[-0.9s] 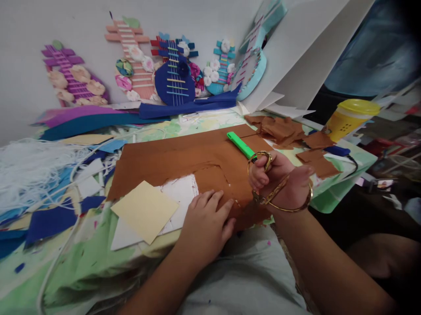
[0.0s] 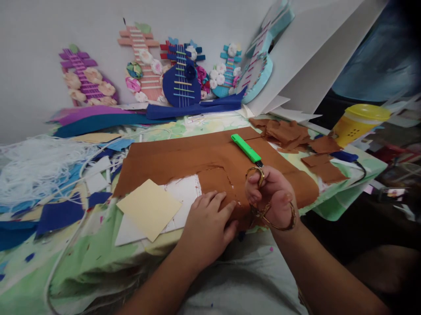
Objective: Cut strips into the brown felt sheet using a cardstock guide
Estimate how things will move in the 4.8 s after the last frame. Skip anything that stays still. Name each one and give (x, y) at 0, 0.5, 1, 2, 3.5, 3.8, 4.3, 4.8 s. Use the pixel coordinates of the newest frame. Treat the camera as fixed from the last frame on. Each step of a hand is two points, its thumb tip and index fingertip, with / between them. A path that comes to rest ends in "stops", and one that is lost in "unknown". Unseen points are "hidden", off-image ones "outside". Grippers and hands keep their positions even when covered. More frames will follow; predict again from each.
gold-handled scissors: (263, 210) (275, 210) (271, 213) (256, 210) hidden (268, 183) (213, 161) (213, 160)
left hand: (234, 221)/(236, 204) (234, 220)/(236, 204) (228, 215)/(235, 204) (231, 216)/(235, 203) (239, 229)/(236, 201) (235, 240)/(241, 220) (248, 204)/(222, 177) (250, 211)/(222, 182)
right hand: (279, 194)/(255, 182) (332, 199)/(278, 179) (311, 193)/(273, 180) (261, 189)/(247, 188) unknown

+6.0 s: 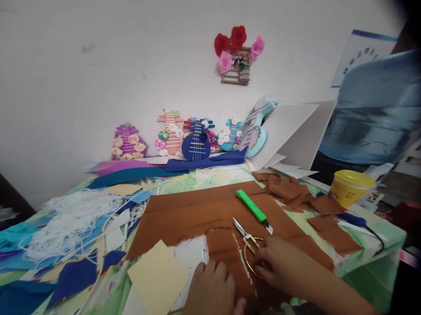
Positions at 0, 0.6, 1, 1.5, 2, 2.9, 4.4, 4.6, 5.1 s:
gold-handled scissors: (249, 240) (258, 235) (259, 241) (255, 237) (250, 231) (245, 222) (233, 222) (234, 224) (232, 227)
left hand: (240, 299)/(231, 286) (247, 280)/(234, 250) (247, 283)/(235, 252) (248, 285)/(236, 254) (249, 285)/(236, 253) (243, 278)/(236, 256) (233, 258)/(234, 255) (232, 258)/(234, 255) (232, 262)/(237, 254)
right hand: (259, 260)/(257, 264) (266, 241)/(268, 237) (258, 250)/(267, 247) (252, 237)/(264, 245) (250, 230)/(261, 238) (248, 227)/(253, 224) (237, 232)/(241, 225) (239, 234)/(242, 227) (236, 238)/(239, 230)

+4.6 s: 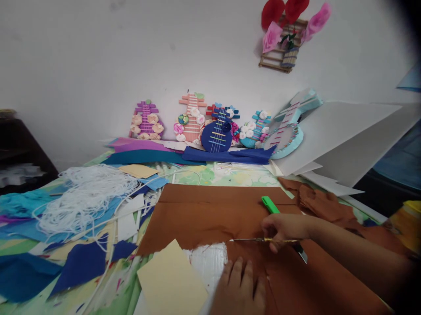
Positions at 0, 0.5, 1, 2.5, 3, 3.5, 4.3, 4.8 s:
gold-handled scissors: (263, 240) (262, 244) (261, 241) hidden (266, 252) (260, 246) outside (363, 234)
small brown felt piece: (247, 261) (247, 261) (247, 261) (247, 261) (247, 261) (247, 261) outside (339, 264)
left hand: (261, 285)/(261, 279) (256, 286)/(263, 277) (271, 314)/(264, 280) outside/(270, 304) outside outside outside (311, 291)/(308, 266)

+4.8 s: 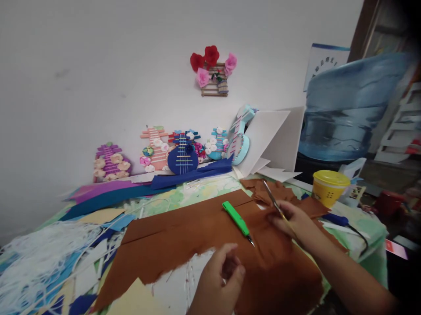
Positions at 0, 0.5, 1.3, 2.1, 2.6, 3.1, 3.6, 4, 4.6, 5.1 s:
gold-handled scissors: (278, 208) (274, 191) (272, 227) (261, 222) (274, 229) stops
pale yellow cardstock square: (137, 302) (137, 302) hidden outside (190, 302) (241, 278) (236, 273) stops
small brown felt piece: (272, 238) (272, 199) stops
left hand: (237, 267)/(239, 249) (212, 291)/(218, 286) (207, 222)/(200, 211) outside/(149, 314) unknown
right hand: (269, 216)/(264, 208) (270, 189)/(277, 187) (273, 228)/(270, 225) (248, 236)/(247, 221) unknown

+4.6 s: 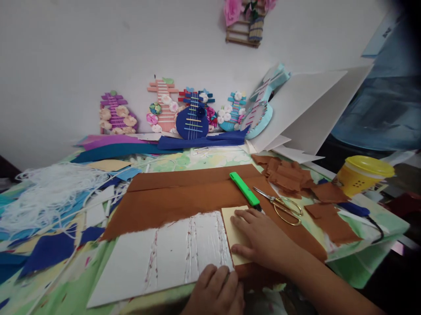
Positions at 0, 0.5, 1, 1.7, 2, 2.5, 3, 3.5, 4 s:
green utility knife: (245, 191) (245, 191) (245, 191) (245, 187) (243, 186) (256, 177) (246, 180) (254, 187) (253, 189)
left hand: (240, 291)/(242, 284) (242, 291)/(238, 286) (237, 274)/(239, 266) (245, 241)/(233, 232) (253, 253)/(240, 222) (251, 250)/(239, 222) (248, 251)/(236, 223) (249, 253)/(236, 225) (239, 247)/(237, 227)
right hand: (234, 248)/(231, 222) (233, 249)/(230, 224) (234, 249)/(231, 226) (244, 196)/(253, 197) (243, 197)/(250, 197) (245, 179)/(245, 182) (233, 181)/(227, 179) (230, 199)/(230, 193) (228, 202)/(227, 198)

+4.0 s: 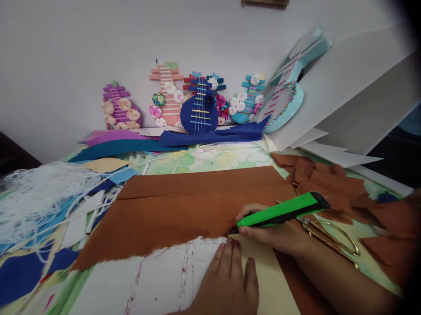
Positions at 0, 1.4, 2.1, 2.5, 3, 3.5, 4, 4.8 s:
green utility knife: (280, 212) (276, 209) (279, 208) (278, 205) (278, 201) (285, 202) (290, 205) (294, 197)
left hand: (255, 295)/(252, 260) (245, 264)/(246, 251) (248, 268)/(249, 256) (243, 264)/(247, 254) (242, 264)/(245, 252) (242, 264)/(250, 253) (240, 265)/(247, 252) (239, 263)/(246, 253)
right hand: (240, 229)/(239, 221) (241, 230)/(239, 222) (243, 231)/(240, 222) (249, 230)/(243, 220) (248, 226)/(244, 218) (253, 226)/(249, 217) (257, 231)/(252, 220) (261, 220)/(259, 213)

